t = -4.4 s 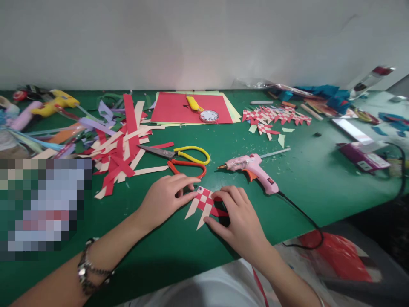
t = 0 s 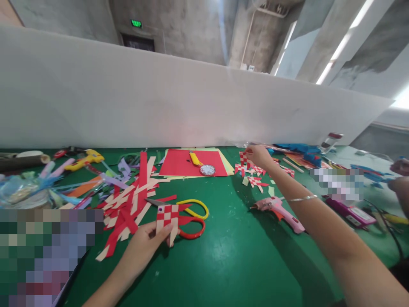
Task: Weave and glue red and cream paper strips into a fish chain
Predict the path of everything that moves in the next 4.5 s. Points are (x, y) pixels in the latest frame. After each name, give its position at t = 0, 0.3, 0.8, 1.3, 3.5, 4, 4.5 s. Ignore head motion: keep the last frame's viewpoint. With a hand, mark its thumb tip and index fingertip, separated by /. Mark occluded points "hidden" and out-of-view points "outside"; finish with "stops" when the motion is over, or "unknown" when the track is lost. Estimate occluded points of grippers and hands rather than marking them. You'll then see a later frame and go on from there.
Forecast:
red and cream woven paper fish with googly eye: (168, 217) (169, 218) (176, 243) stops
red and cream woven paper fish: (245, 160) (211, 185) (200, 197) stops
red and cream woven paper fish: hidden hidden hidden (238, 170) (238, 170) (237, 171) (239, 151)
left hand: (175, 222)/(169, 246) (175, 221)/(169, 248) (64, 219)/(74, 213) (30, 268)/(36, 242) (31, 297)/(16, 260) (20, 288)/(12, 260) (6, 287)/outside
right hand: (244, 154)/(244, 155) (216, 181)/(213, 185) (223, 180)/(218, 177) (243, 175)/(241, 174) (236, 172)/(237, 168) (234, 167)/(236, 164) (237, 150)/(238, 150)

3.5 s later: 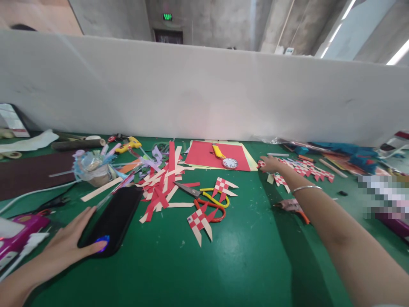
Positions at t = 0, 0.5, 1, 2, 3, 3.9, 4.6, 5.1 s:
pink hot glue gun: (293, 206) (293, 206) (293, 206) (293, 206) (305, 191) (256, 181) (253, 186) (252, 187)
red and cream woven paper fish: (262, 165) (261, 166) (266, 144) (226, 196) (182, 183) (206, 204) (211, 210) (211, 211)
left hand: (103, 234)/(92, 209) (97, 227)/(90, 208) (91, 223)/(80, 199) (222, 209)/(224, 210) (192, 189)/(184, 195) (208, 203)/(204, 211) (215, 206)/(212, 215) (216, 207)/(212, 218)
right hand: (260, 166)/(260, 162) (258, 162)/(260, 158) (265, 143)/(265, 143) (230, 203)/(226, 202) (307, 199)/(311, 200) (250, 198)/(257, 187) (251, 203)/(258, 193) (251, 203)/(258, 195)

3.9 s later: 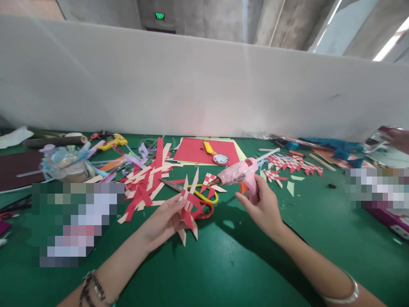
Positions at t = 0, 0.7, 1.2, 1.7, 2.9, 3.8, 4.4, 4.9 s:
red and cream woven paper fish: (187, 200) (192, 206) stops
left hand: (189, 199)/(186, 208) (195, 202)/(194, 212) (196, 202)/(193, 216) (195, 202)/(193, 215) (196, 202)/(193, 214) (196, 202)/(192, 213) (195, 204)/(191, 217) (195, 203)/(191, 217)
right hand: (235, 193)/(244, 181) (236, 197)/(244, 187) (237, 197)/(244, 189) (239, 198)/(244, 189) (240, 195)/(247, 183) (243, 192)/(249, 186) (245, 191)/(251, 188) (247, 189)/(254, 186)

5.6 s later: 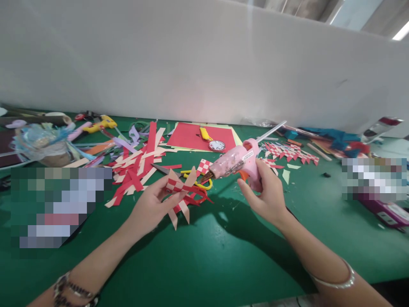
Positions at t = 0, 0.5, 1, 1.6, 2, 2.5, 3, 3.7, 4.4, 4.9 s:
pink hot glue gun: (239, 160) (233, 165) (233, 166) (233, 166) (234, 165) (235, 164) (236, 163) (246, 152) (246, 165) (246, 165)
red and cream woven paper fish: (178, 184) (175, 187) (175, 189) (174, 186) (172, 185) (170, 183) (167, 182) (162, 176) (160, 175) (160, 173)
left hand: (186, 192)/(182, 192) (188, 193)/(183, 194) (189, 192)/(182, 195) (189, 192)/(181, 195) (186, 191)/(182, 191) (183, 188)/(178, 192) (181, 186)/(177, 189) (175, 181)/(174, 180) (172, 177)/(172, 179) unknown
right hand: (239, 180)/(245, 172) (236, 182)/(241, 166) (236, 182)/(240, 166) (236, 182)/(241, 165) (237, 182)/(241, 165) (238, 181)/(242, 167) (238, 180)/(243, 165) (246, 169)/(252, 155) (247, 172)/(255, 172) (108, 195)/(88, 197)

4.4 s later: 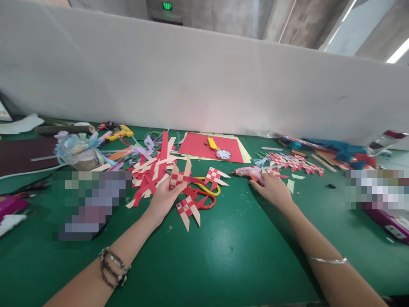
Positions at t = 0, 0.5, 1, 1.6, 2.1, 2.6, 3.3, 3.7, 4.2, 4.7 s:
red and cream woven paper fish: (177, 180) (176, 178) (175, 177) (175, 177) (175, 177) (172, 175) (169, 169) stops
right hand: (253, 180)/(260, 180) (137, 195)/(122, 196) (152, 201)/(136, 208) (190, 222)/(184, 209) (202, 212)/(194, 209) (209, 209)/(212, 215) (209, 221)/(213, 221) (203, 224)/(213, 220) (205, 218)/(215, 217) (205, 219)/(213, 217)

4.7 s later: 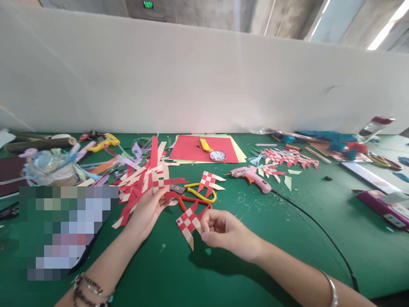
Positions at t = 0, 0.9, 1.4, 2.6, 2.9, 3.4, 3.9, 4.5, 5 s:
red and cream woven paper fish with googly eye: (188, 222) (188, 221) (188, 221) (188, 221) (186, 224) (201, 227) (221, 213) (223, 212) (233, 200)
red and cream woven paper fish: (158, 181) (158, 180) (158, 180) (159, 181) (159, 183) (163, 187) (168, 189) stops
left hand: (170, 187)/(166, 192) (170, 187)/(166, 192) (169, 187)/(166, 192) (167, 188)/(165, 189) (170, 187)/(167, 191) (174, 189)/(169, 193) (177, 192)/(175, 195) stops
right hand: (198, 241)/(209, 234) (208, 274)/(178, 238) (221, 268)/(180, 239) unknown

